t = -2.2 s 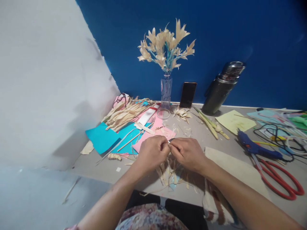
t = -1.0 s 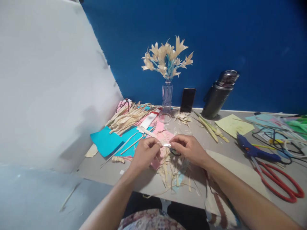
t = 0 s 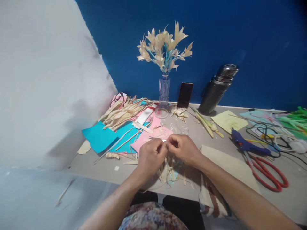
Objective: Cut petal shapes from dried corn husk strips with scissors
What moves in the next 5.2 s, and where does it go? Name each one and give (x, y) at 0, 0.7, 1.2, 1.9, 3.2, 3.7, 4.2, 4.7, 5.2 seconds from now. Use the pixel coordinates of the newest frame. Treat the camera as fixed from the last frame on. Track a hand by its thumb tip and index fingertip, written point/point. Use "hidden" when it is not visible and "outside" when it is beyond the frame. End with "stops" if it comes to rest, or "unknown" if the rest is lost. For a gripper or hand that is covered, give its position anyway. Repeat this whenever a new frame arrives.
small black-handled scissors: (164, 141) (164, 141) (164, 141) (164, 141) (165, 142) (166, 139) (164, 139) (167, 136) (166, 135)
small corn husk piece: (166, 144) (167, 142) (163, 141) (163, 147) (149, 146) (148, 144) (164, 133) (164, 127) (156, 125)
left hand: (164, 146)/(163, 153) (163, 145)/(163, 153) (160, 140)/(163, 142) (169, 149)/(167, 153) (148, 145)/(147, 149) (146, 143)/(145, 145) (163, 132)/(166, 130) (161, 124)/(158, 128) (156, 124)/(152, 126)
right hand: (167, 146)/(168, 149) (171, 142)/(170, 145) (166, 138)/(165, 144) (165, 150)/(169, 157) (173, 140)/(174, 143) (175, 139)/(176, 140) (169, 145)/(164, 146) (167, 148)/(164, 146) (168, 145)/(168, 148)

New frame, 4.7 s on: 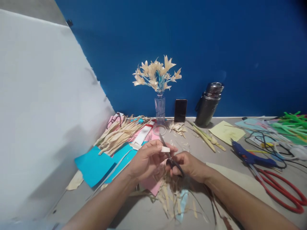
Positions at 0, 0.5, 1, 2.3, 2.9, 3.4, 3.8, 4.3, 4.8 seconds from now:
small black-handled scissors: (170, 158) (168, 158) (168, 159) (179, 149) (167, 157) (166, 157) (167, 158) (182, 147) (173, 151)
small corn husk piece: (166, 149) (156, 148) (157, 147) (171, 164) (160, 144) (160, 146) (160, 146) (169, 152) (166, 154)
left hand: (162, 147)/(159, 152) (156, 146)/(152, 149) (156, 145)/(153, 146) (172, 165)/(169, 164) (162, 147)/(158, 149) (162, 148)/(159, 150) (162, 149)/(159, 149) (170, 154)/(166, 156) (164, 152)/(161, 153)
right hand: (171, 174)/(168, 171) (172, 170)/(172, 173) (168, 173)/(173, 176) (172, 165)/(173, 160) (166, 165)/(170, 177) (165, 165)/(172, 178) (165, 167)/(174, 180) (170, 157)/(174, 151) (168, 161)/(172, 166)

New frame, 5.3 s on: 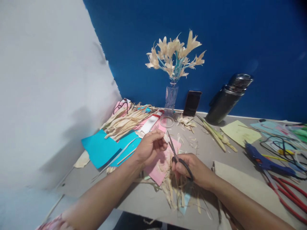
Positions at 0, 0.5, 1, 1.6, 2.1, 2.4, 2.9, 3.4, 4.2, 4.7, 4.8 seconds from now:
small black-handled scissors: (175, 155) (176, 154) (175, 155) (185, 146) (194, 141) (197, 140) (181, 148) (176, 153) (176, 154) stops
small corn husk piece: (166, 138) (166, 138) (166, 138) (169, 141) (180, 152) (183, 153) (173, 138) (171, 137) stops
left hand: (165, 135)/(162, 138) (165, 135)/(163, 137) (165, 136)/(162, 137) (169, 138)/(165, 138) (179, 148)/(175, 150) (185, 156)/(178, 157) (175, 143)/(169, 143) (172, 141)/(168, 142) stops
right hand: (174, 167)/(175, 174) (173, 164)/(179, 177) (173, 166)/(181, 178) (175, 159)/(177, 157) (182, 155)/(184, 150) (184, 151)/(185, 148) (180, 153)/(178, 165) (173, 161)/(178, 173) (173, 164)/(178, 174) (172, 165)/(180, 176) (172, 165)/(180, 176)

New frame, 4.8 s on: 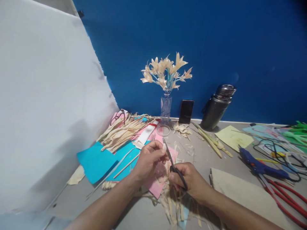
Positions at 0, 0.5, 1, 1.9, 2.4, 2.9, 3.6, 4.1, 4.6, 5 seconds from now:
small black-handled scissors: (173, 165) (172, 165) (172, 165) (172, 165) (172, 166) (171, 166) (172, 166) (176, 158) (172, 163) (172, 164)
right hand: (168, 175)/(177, 186) (169, 175)/(176, 188) (168, 175)/(176, 186) (166, 175)/(176, 187) (168, 176)/(176, 188) (167, 178)/(176, 191) (167, 176)/(176, 187) (175, 166)/(177, 179) (170, 173)/(175, 185) (168, 174)/(176, 186)

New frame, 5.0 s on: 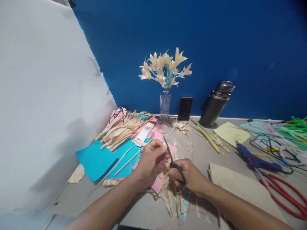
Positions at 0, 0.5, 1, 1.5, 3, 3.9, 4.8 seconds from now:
small black-handled scissors: (172, 161) (172, 162) (188, 147) (189, 151) (192, 146) (189, 147) (189, 147)
small corn husk piece: (165, 146) (165, 147) (172, 152) (177, 167) (178, 157) (174, 154) (177, 158)
left hand: (168, 148)/(163, 149) (167, 151)/(162, 151) (171, 153)/(167, 153) (179, 169)/(173, 167) (175, 157)/(174, 157) (172, 155)/(169, 155) (177, 158)/(174, 161)
right hand: (169, 170)/(176, 181) (169, 172)/(177, 184) (177, 158)/(176, 152) (180, 167)/(180, 160) (180, 158)/(183, 153) (178, 158)/(180, 153) (179, 157)/(179, 154)

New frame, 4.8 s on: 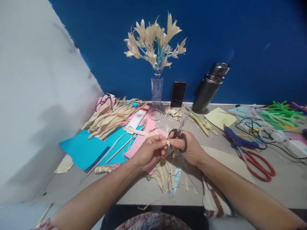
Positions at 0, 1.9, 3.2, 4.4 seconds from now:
small black-handled scissors: (180, 131) hidden (168, 140) (169, 144)
long flat corn husk strip: (136, 132) (136, 132) (140, 127) (169, 132)
left hand: (168, 142)/(164, 145) (169, 147)/(168, 136) (138, 130)/(140, 132) (168, 141)/(167, 136)

